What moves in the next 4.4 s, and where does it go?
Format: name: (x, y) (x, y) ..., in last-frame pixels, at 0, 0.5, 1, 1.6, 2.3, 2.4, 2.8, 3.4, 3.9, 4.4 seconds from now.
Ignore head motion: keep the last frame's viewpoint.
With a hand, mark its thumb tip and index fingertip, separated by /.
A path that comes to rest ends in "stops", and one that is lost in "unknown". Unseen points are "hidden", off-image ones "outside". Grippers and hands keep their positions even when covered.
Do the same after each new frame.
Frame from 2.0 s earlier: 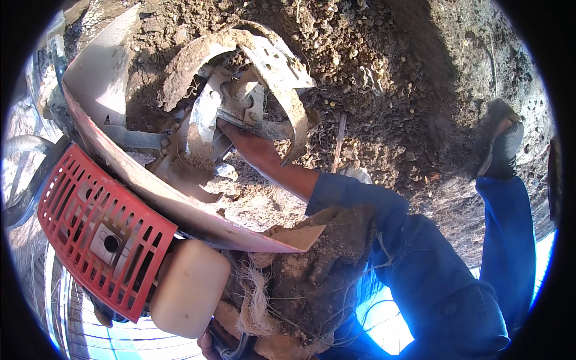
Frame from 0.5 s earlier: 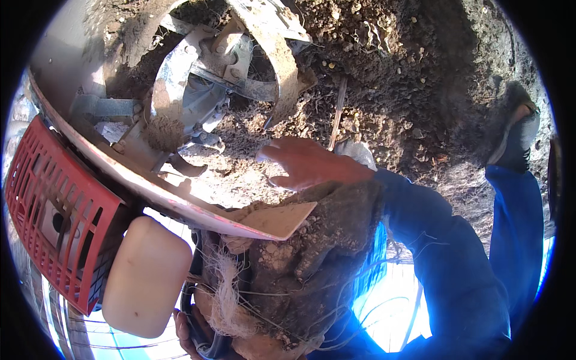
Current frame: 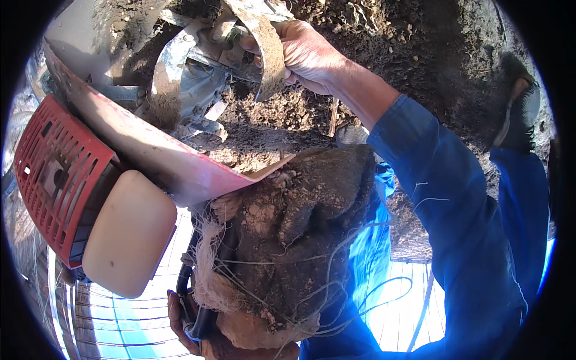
left hand: (186, 300)/(168, 296) (195, 322)/(189, 287) (210, 301)/(189, 283) (207, 308)/(182, 281) (208, 240)/(206, 234) (197, 238)/(193, 231) (66, 234)/(56, 234) unknown
right hand: (253, 48)/(251, 46) (447, 95)/(441, 103) outside (360, 298)/(357, 268) (374, 332)/(372, 301) (375, 331)/(372, 302) (387, 314)/(376, 287) (302, 285)/(322, 280) (115, 214)/(117, 206) (49, 204)/(48, 196)

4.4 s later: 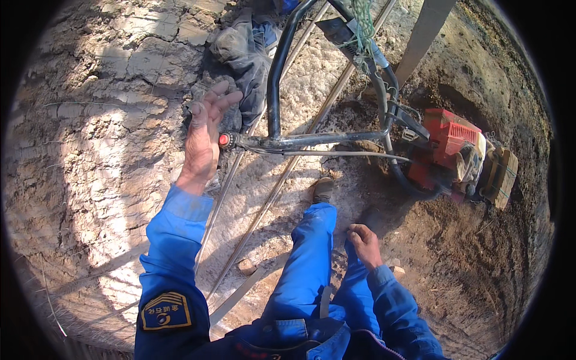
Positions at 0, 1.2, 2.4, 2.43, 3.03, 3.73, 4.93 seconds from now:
beige work glove: (468, 164) (468, 164) (463, 190) (460, 195) (403, 219) (386, 240) (387, 252)
left hand: (194, 102)/(225, 86) (250, 63)/(261, 39) (414, 175)/(424, 178) (418, 176)/(427, 179) (378, 219)/(376, 213) (366, 250)/(371, 248) (374, 229)/(380, 210)
right hand: (352, 233)/(350, 227) (270, 146)/(283, 123) (452, 191)/(450, 193) (448, 195)/(446, 197) (373, 225)/(379, 224) (368, 229)/(376, 219) (395, 243)/(386, 223)

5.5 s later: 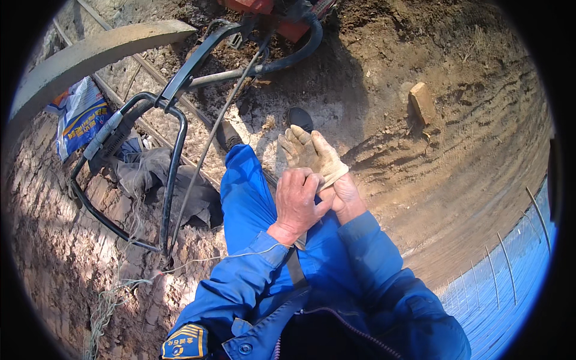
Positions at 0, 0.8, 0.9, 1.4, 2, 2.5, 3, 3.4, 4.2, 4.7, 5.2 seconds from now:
beige work glove: (313, 157) (328, 133) (324, 136) (302, 117) (233, 115) (283, 121) (336, 101) (307, 24) (300, 29) (291, 24) (303, 200)
starter cord with black pull handle: (279, 0) (279, 0) (279, 0) (279, 0) (279, 0) (279, 0) (279, 0) (279, 0) (283, 6) outside (290, 177)
left hand: (325, 192)/(319, 182) (314, 181)/(313, 176) (314, 179)/(313, 176) (305, 172)/(303, 167) (241, 169)/(230, 147) (226, 204)/(221, 190) (136, 121)/(122, 95) (93, 148)/(93, 151) (91, 150)/(87, 160) (92, 147)/(89, 158) (88, 143)/(86, 154)
right hand: (323, 138)/(297, 130) (335, 106)/(306, 110) (331, 104)/(296, 110) (327, 87)/(285, 78) (276, 80)/(236, 59) (322, 92)/(296, 54) (327, 79)/(336, 78) (281, 3)/outside outside/(284, 12) outside/(277, 9) (296, 145)/(287, 155)

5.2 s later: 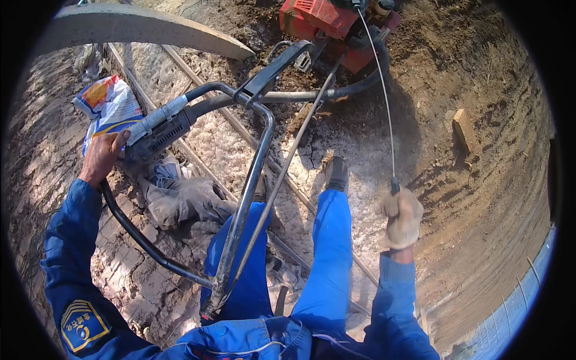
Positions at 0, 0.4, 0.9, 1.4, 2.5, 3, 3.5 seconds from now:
red power tiller with black handlebars: (328, 25) (348, 10) outside outside outside outside (320, 21)
beige work glove: (402, 219) (349, 77) (339, 202) (332, 232) (308, 221) (251, 298) (216, 297)
left hand: (126, 132)/(118, 149) (173, 145)/(163, 154) (231, 102)/(217, 106) (231, 95)/(219, 101) (193, 132)/(184, 139) (98, 126)/(88, 137) (115, 168)/(112, 170)
right hand: (393, 155)/(383, 167) (349, 50)/(364, 52) (334, 179)/(350, 168) (319, 209)/(352, 199) (304, 196)/(309, 197) (243, 264)/(241, 270) (209, 277)/(216, 276)

